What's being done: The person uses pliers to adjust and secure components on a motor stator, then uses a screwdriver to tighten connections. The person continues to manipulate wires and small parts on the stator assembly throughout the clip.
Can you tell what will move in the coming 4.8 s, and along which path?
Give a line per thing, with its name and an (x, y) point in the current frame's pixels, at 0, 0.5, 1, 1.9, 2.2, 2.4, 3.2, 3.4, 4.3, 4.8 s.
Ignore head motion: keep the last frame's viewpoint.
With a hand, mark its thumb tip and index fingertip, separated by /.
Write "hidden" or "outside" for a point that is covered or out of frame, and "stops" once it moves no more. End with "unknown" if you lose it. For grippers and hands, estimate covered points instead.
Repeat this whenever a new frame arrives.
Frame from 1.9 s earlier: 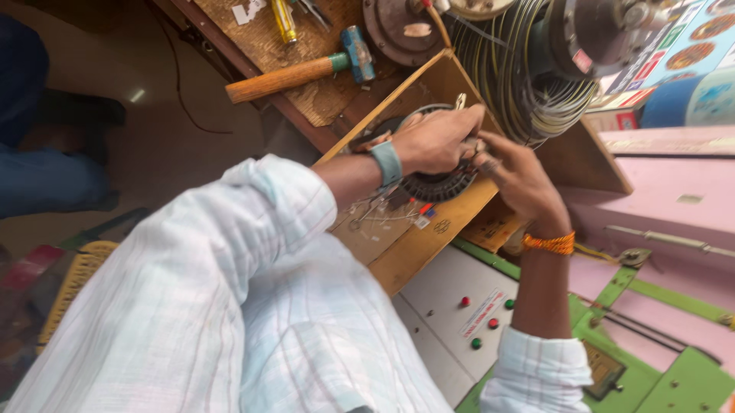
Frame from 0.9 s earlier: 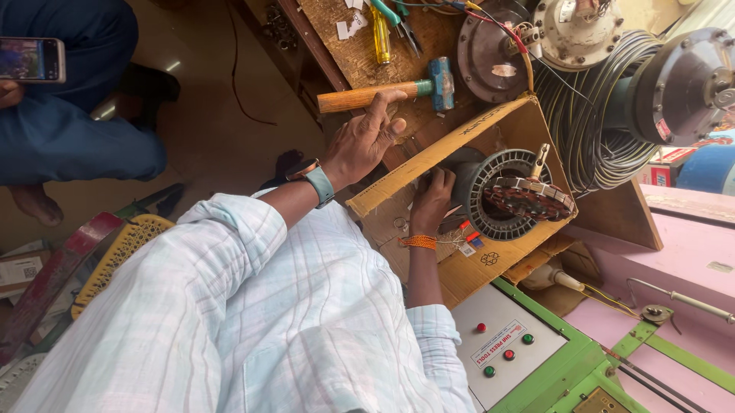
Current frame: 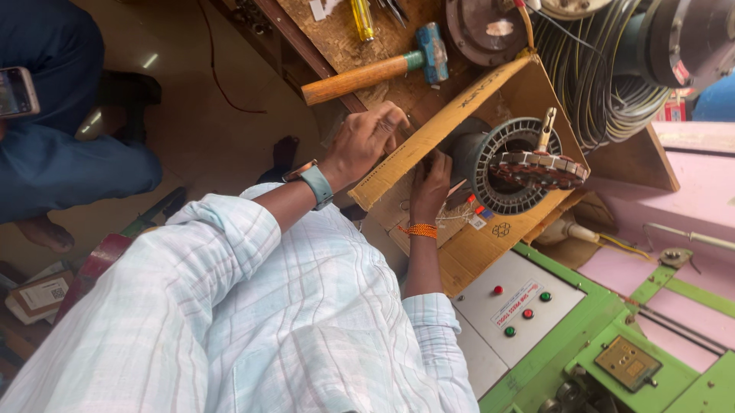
steel scissors: (455, 189) (455, 189) (455, 189) (455, 189) (455, 189) (455, 189) (441, 208) (439, 219) (417, 287) (498, 264)
small white insulation paper piece: hidden hidden hidden (479, 243) (457, 238) (459, 247) (458, 210) (468, 208) (497, 195) (529, 247)
left hand: (401, 112)/(404, 125) (399, 124)/(402, 143) (446, 220)/(448, 202) (481, 238)/(480, 231) (457, 234)/(456, 225) (458, 242)/(455, 232) (457, 215)/(463, 210) (469, 210)/(470, 206) (504, 195)/(500, 188) (538, 244)/(537, 235)
right hand: (422, 160)/(430, 151) (428, 153)/(431, 150) (458, 212)/(451, 203) (476, 243)/(475, 234) (462, 252)/(459, 237) (458, 252)/(461, 243) (411, 231)/(420, 219) (423, 235)/(428, 232) (420, 283)/(426, 269) (472, 312)/(463, 258)

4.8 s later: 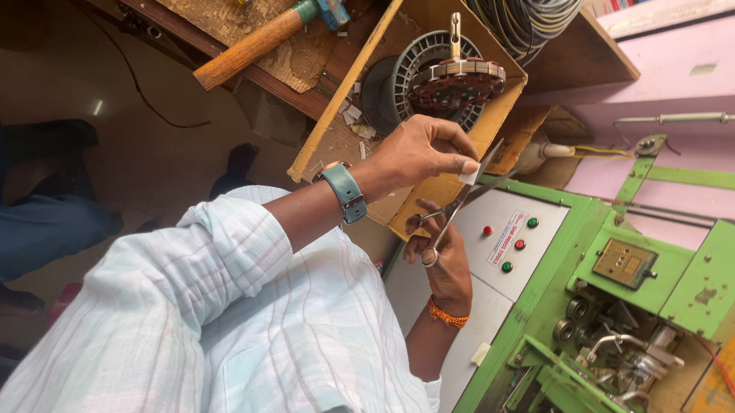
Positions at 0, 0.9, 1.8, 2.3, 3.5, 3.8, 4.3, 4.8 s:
steel scissors: (458, 204) (456, 194) (446, 194) (452, 205) (520, 211) (518, 205) (482, 201) (447, 206)
small white insulation paper piece: (469, 173) (467, 164) (457, 160) (450, 155) hidden hidden (463, 169) (451, 168)
left hand: (475, 167)/(474, 159) (471, 150)/(470, 149) (461, 150)/(456, 150) (453, 143)/(453, 145) (465, 202)/(463, 199) (466, 205)/(466, 202) (468, 159)/(470, 158) (454, 153)/(452, 151)
right hand: (429, 257)/(421, 208) (438, 255)/(414, 203) (432, 251)/(410, 210) (439, 249)/(419, 221) (458, 211)/(484, 194) (460, 203)/(490, 184) (429, 231)/(427, 202) (428, 269)/(403, 223)

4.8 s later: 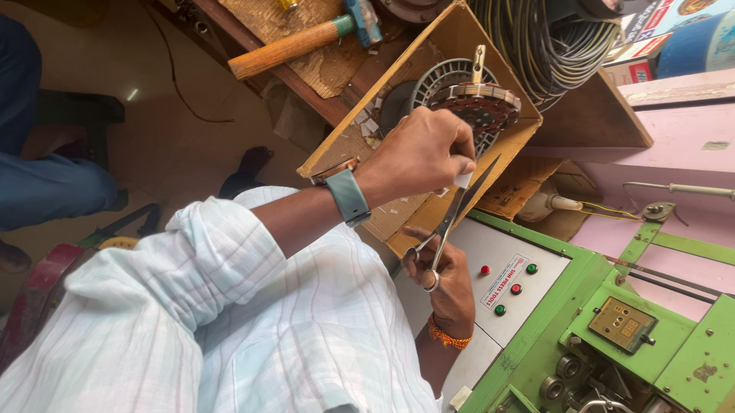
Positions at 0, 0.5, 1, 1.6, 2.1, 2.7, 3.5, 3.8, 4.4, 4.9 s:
steel scissors: (451, 220) (447, 215) (443, 219) (442, 218) (438, 217) (544, 228) (540, 208) (453, 220) (458, 210) (451, 212)
small white insulation paper piece: (463, 179) (462, 175) (458, 175) (454, 176) (450, 176) (466, 156) (485, 186) (481, 168) (482, 167) (475, 168)
left hand: (469, 164)/(467, 163) (465, 162)/(462, 161) (459, 162)/(456, 161) (457, 165)/(452, 163) (452, 166)/(450, 162) (458, 147)/(457, 151) (478, 180)/(481, 177) (480, 156)/(482, 156) (483, 156)/(481, 157) (475, 156)/(475, 156)
right hand: (426, 279)/(404, 232) (420, 276)/(403, 235) (419, 277)/(403, 239) (418, 275)/(407, 245) (407, 270)/(403, 247) (493, 249)/(482, 210) (480, 217)/(480, 199) (426, 274)/(410, 229) (428, 269)/(411, 233) (423, 267)/(410, 235)

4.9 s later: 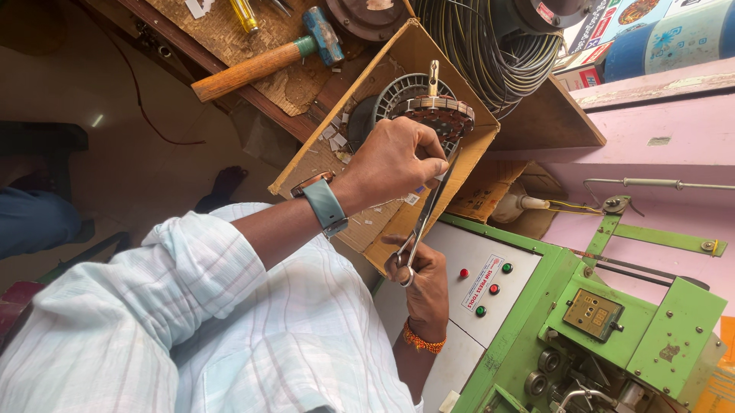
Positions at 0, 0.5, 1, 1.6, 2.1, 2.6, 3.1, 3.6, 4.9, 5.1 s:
steel scissors: (424, 218) (429, 229) (381, 202) (385, 198) stops
small white insulation paper piece: (441, 174) (407, 151) (402, 162) (434, 223) (457, 246) (475, 261) (479, 268) (468, 269) (476, 207) (489, 217)
left hand: (440, 163)/(440, 163) (410, 148)/(401, 152) (398, 163)/(395, 158) (420, 221)/(424, 220) (453, 245)/(452, 239) (471, 262)/(469, 263) (478, 270)/(473, 265) (468, 269)/(466, 267) (467, 207)/(470, 195) (471, 219)/(466, 209)
right hand: (399, 273)/(386, 243) (414, 235)/(408, 225) (378, 209)/(370, 207) (436, 225)/(444, 217) (459, 248)/(461, 245) (471, 264)/(483, 267) (479, 269)/(487, 270) (472, 268)/(477, 268) (474, 223)/(489, 205) (482, 221)/(498, 208)

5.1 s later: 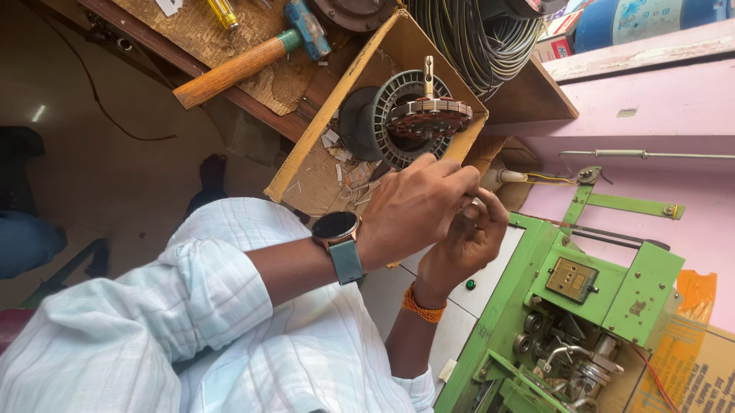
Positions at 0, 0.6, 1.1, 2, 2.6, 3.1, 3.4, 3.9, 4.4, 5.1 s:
small white insulation paper piece: (475, 202) hidden hidden hidden hidden (456, 201) (453, 220) (477, 235) (471, 182) (463, 113)
left hand: (460, 205)/(455, 196) (484, 222)/(480, 217) (494, 222)/(490, 222) (475, 199)/(472, 194) (491, 206)/(475, 199) (450, 206)/(447, 199) (448, 222)/(441, 217) (476, 243)/(485, 224) (471, 235)/(457, 224) (447, 126)/(451, 96)
right hand: (470, 205)/(482, 192) (478, 222)/(486, 223) (489, 231)/(500, 235) (487, 202)/(479, 192) (480, 209)/(487, 186) (459, 213)/(459, 199) (455, 221)/(464, 215) (476, 239)/(467, 219) (470, 226)/(456, 214) (466, 117)/(476, 112)

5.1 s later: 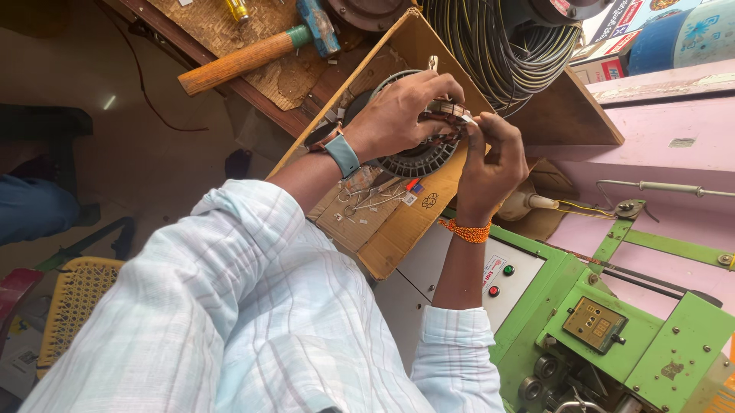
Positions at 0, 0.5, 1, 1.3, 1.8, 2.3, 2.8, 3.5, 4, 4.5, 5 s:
small white insulation paper piece: (469, 119) (464, 124) (460, 122) (462, 122) (452, 120) (461, 118) (458, 123) (451, 127) (447, 126) (445, 122) (453, 128)
left hand: (451, 132)/(456, 100) (455, 133)/(463, 101) (452, 128)/(456, 108) (453, 127)/(456, 106) (449, 128)/(454, 110) (453, 118)/(456, 97) (448, 126)/(452, 110) (449, 133)/(448, 116) (447, 134)/(444, 120) (443, 134)/(442, 119) (450, 135)/(445, 103)
right hand: (473, 123)/(482, 118) (471, 127)/(473, 122) (466, 124)/(471, 118) (465, 128)/(469, 120) (459, 124)/(460, 119) (465, 124)/(472, 115) (465, 130)/(468, 123) (456, 135)/(458, 127) (453, 137)/(454, 129) (451, 137)/(447, 127) (451, 126)/(467, 102)

